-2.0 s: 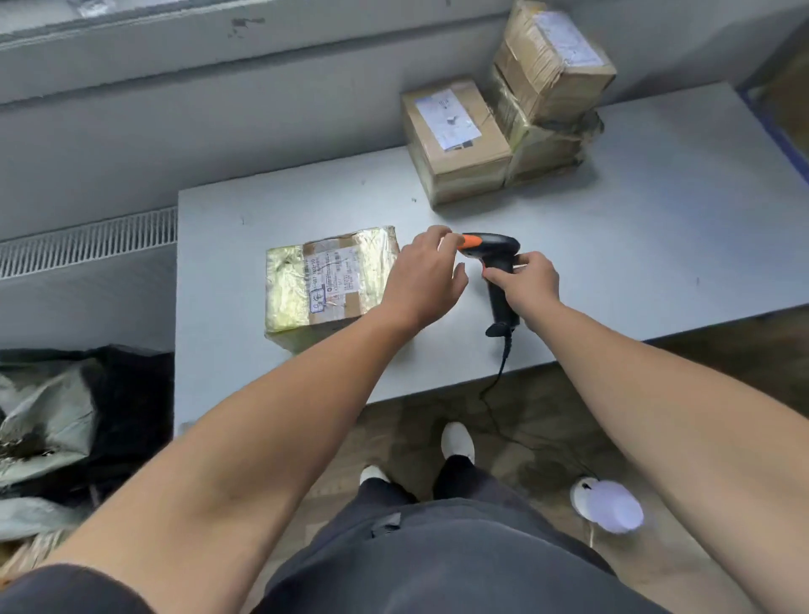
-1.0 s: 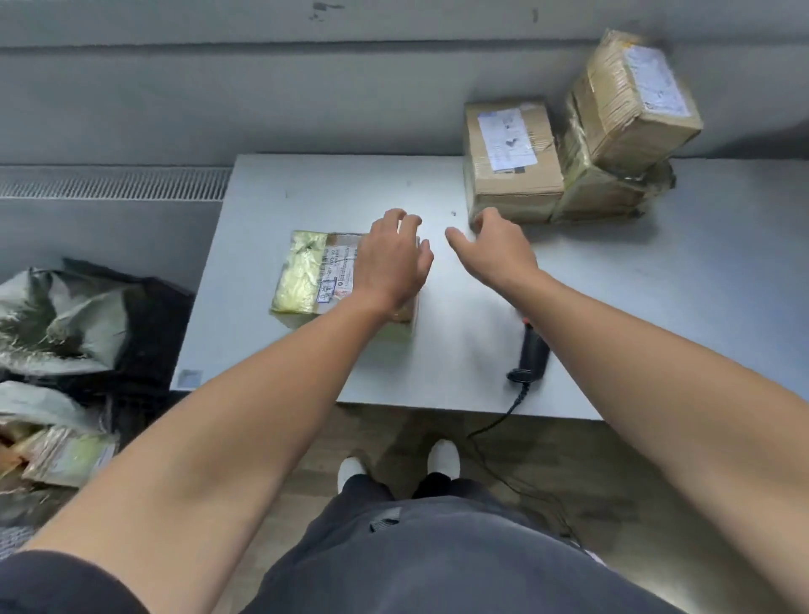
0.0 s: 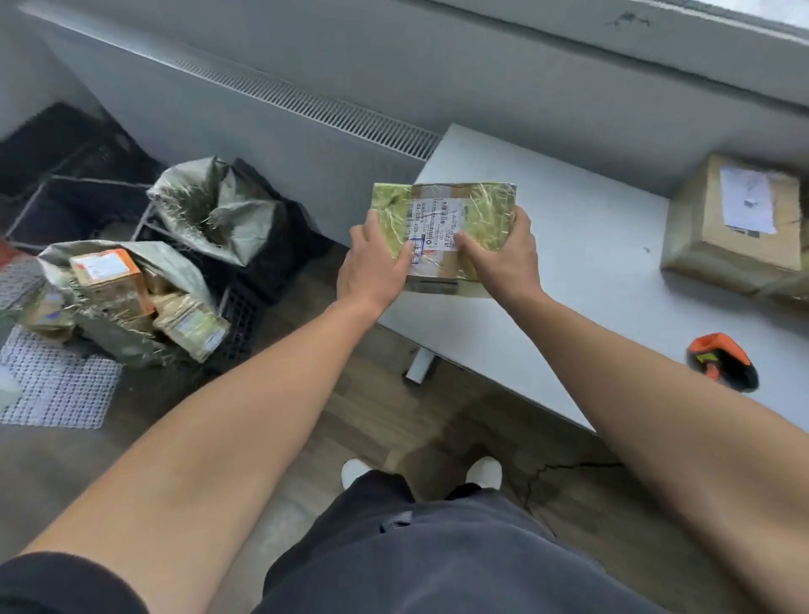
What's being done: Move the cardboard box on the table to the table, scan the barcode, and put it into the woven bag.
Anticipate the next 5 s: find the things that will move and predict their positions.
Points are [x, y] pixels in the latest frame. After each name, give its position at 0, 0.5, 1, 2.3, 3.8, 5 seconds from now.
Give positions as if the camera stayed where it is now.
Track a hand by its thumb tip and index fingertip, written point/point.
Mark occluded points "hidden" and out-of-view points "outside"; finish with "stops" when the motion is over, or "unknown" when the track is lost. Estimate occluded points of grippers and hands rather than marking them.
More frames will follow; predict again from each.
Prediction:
yellow-taped cardboard box: [441, 235] [200, 241] [156, 203] [141, 121] [173, 183] [174, 171]
left hand: [410, 239]/[372, 208] [173, 256]/[119, 236] [141, 220]/[93, 207] [149, 154]/[128, 148] [141, 183]/[148, 170] [213, 226]/[203, 227]
right hand: [455, 233]/[498, 210] [225, 238]/[264, 203] [181, 200]/[217, 174] [164, 129]/[205, 122] [192, 195]/[222, 193] [227, 212]/[216, 209]

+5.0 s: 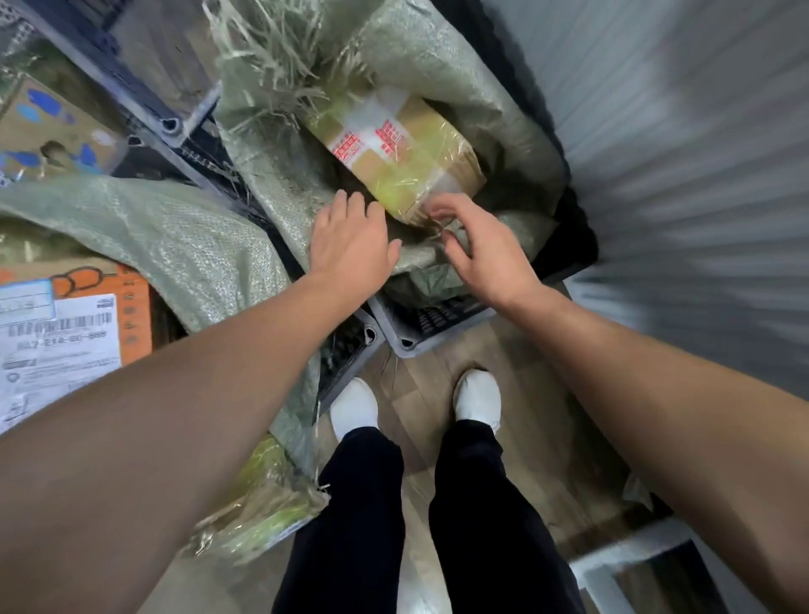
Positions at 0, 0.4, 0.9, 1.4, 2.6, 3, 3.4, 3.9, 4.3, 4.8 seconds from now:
yellow-taped cardboard box: [394, 152] [394, 152] [394, 152] [394, 152] [415, 180] [414, 199] [431, 204] [425, 263] stops
gray-green woven bag: [392, 146] [410, 161] [417, 168] [428, 175] [418, 177] [411, 174] [423, 174] [436, 220] stops
left hand: [396, 237]/[369, 214] [385, 269]/[380, 275] [401, 283]/[412, 281] [461, 342]/[480, 331] [456, 210]/[444, 180] [428, 210]/[426, 153] [432, 197]/[412, 126] unknown
right hand: [452, 237]/[429, 210] [447, 282]/[452, 233] [422, 270]/[414, 256] [491, 375]/[534, 380] [623, 183]/[626, 165] [494, 219]/[571, 140] [645, 150]/[665, 119] unknown

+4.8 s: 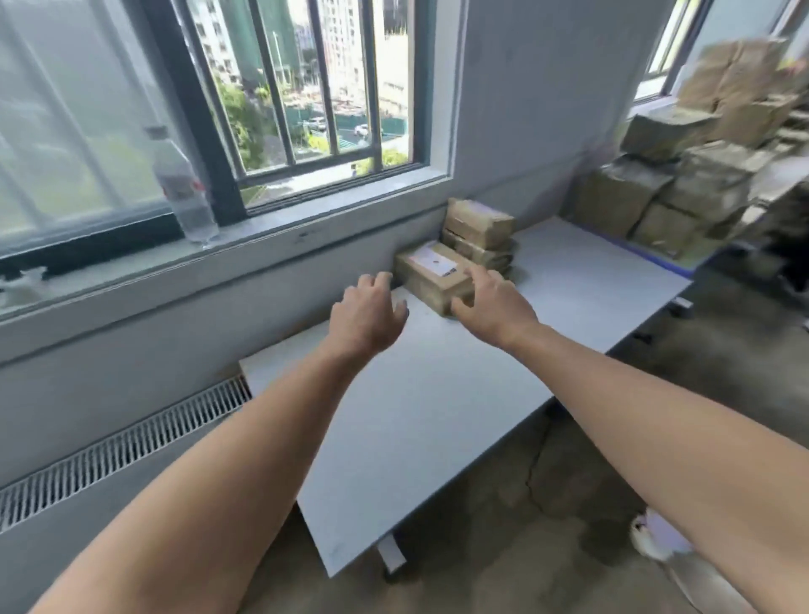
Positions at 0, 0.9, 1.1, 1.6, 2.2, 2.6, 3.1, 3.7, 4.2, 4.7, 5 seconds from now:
black and orange barcode scanner: hidden [530, 338] [530, 338] [530, 338] [530, 338] [530, 338] [530, 338] [530, 338] [528, 335] [515, 321] [483, 314]
small brown box with white and yellow label: [479, 223] [479, 223] [479, 223] [474, 232] [465, 218] [422, 259] [432, 355] [437, 353] stops
left hand: [402, 301]/[384, 280] [467, 244]/[453, 236] [469, 237]/[454, 230] [484, 209]/[463, 202] [480, 206]/[455, 194] [434, 257]/[404, 238] [445, 368]/[418, 348] [526, 335]/[507, 319] [528, 344]/[506, 334] [507, 325]/[486, 315] [451, 343]/[429, 336]
right hand: [456, 298]/[467, 267] [513, 239]/[524, 230] [511, 227]/[522, 220] [501, 207]/[509, 199] [485, 210]/[490, 197] [445, 256]/[449, 239] [459, 358]/[455, 340] [541, 319]/[543, 309] [536, 339]/[540, 332] [520, 328]/[517, 326] [486, 320]/[489, 322]

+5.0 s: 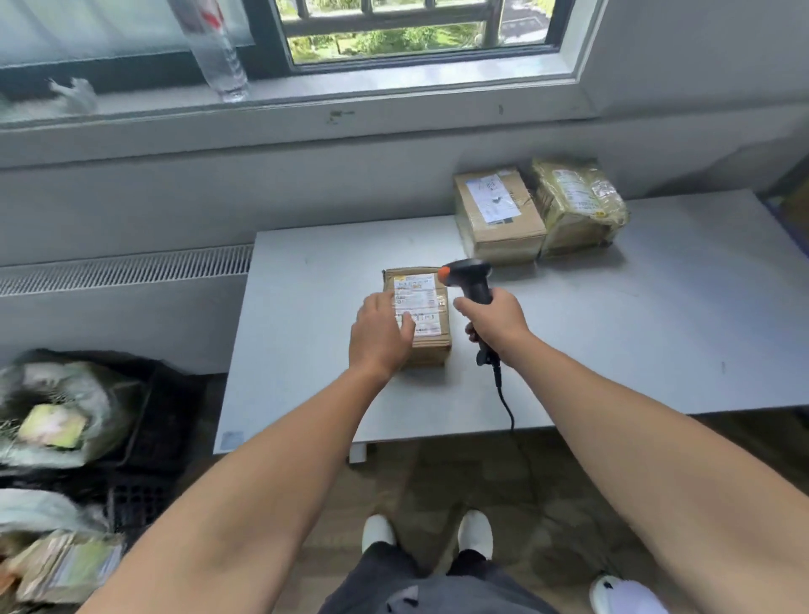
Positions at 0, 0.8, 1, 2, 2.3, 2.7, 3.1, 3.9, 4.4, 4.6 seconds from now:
black and orange barcode scanner: [477, 294] [459, 303] [495, 310] [547, 324] stops
small brown box with white and yellow label: [417, 313] [415, 312] [414, 309] [413, 305] [419, 306] [371, 301] [165, 358] outside outside outside
left hand: [404, 313]/[390, 292] [396, 303]/[387, 283] [436, 303]/[430, 279] [469, 286]/[457, 269] [398, 315]/[377, 294] [363, 319]/[343, 300] [163, 376]/[137, 361] outside outside outside
right hand: [463, 305]/[467, 309] [443, 308]/[452, 310] [480, 310]/[494, 312] [497, 275]/[519, 255] [433, 300]/[457, 288] [380, 309]/[389, 288] [177, 363]/[192, 331] outside outside outside

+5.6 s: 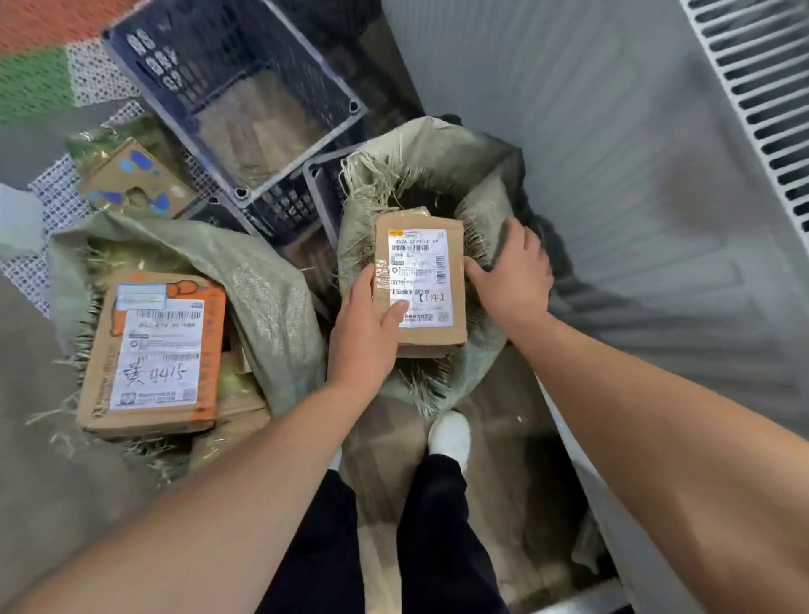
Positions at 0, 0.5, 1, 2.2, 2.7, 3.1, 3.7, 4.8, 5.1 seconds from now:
small brown box with white and yellow label: [420, 281] [436, 236] [485, 269] hidden hidden hidden hidden hidden hidden
gray-green woven bag: [430, 241] [404, 248] [407, 258] [412, 191] stops
left hand: [402, 298]/[374, 260] [430, 250]/[390, 228] [469, 273]/[455, 252] unknown
right hand: [466, 259]/[511, 222] [567, 242]/[561, 206] [542, 241]/[559, 215] unknown

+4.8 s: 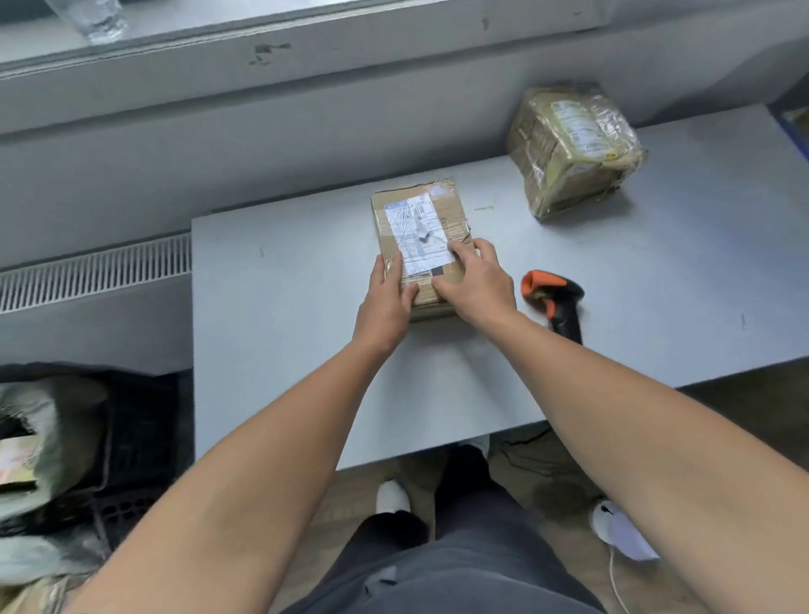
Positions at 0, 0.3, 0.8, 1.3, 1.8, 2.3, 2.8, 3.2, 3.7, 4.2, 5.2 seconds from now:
black and orange barcode scanner: [561, 305] [561, 305] [561, 305] [564, 312] [537, 303] [442, 280] [424, 291] [494, 278] [567, 299] [579, 293] [579, 293]
larger brown box with white label: [423, 244] [399, 290] [399, 300] [401, 300] [401, 300] [400, 300] [395, 304] [402, 299] [399, 295] [399, 295] [276, 368]
left hand: [412, 280]/[398, 249] [389, 337]/[372, 303] [447, 325]/[434, 295] [554, 326]/[537, 302] [526, 307]/[511, 285] [377, 305]/[368, 283] [356, 308]/[348, 286] [426, 285]/[420, 262] [536, 302]/[530, 281] [501, 260]/[490, 242] [244, 376]/[226, 373]
right hand: [436, 278]/[452, 242] [413, 332]/[430, 292] [512, 306]/[523, 287] [568, 322]/[584, 308] [530, 317]/[531, 320] [422, 297]/[434, 307] [403, 306]/[415, 327] [477, 285]/[491, 282] [568, 296]/[585, 294] [528, 240]/[560, 219] [275, 358]/[281, 320]

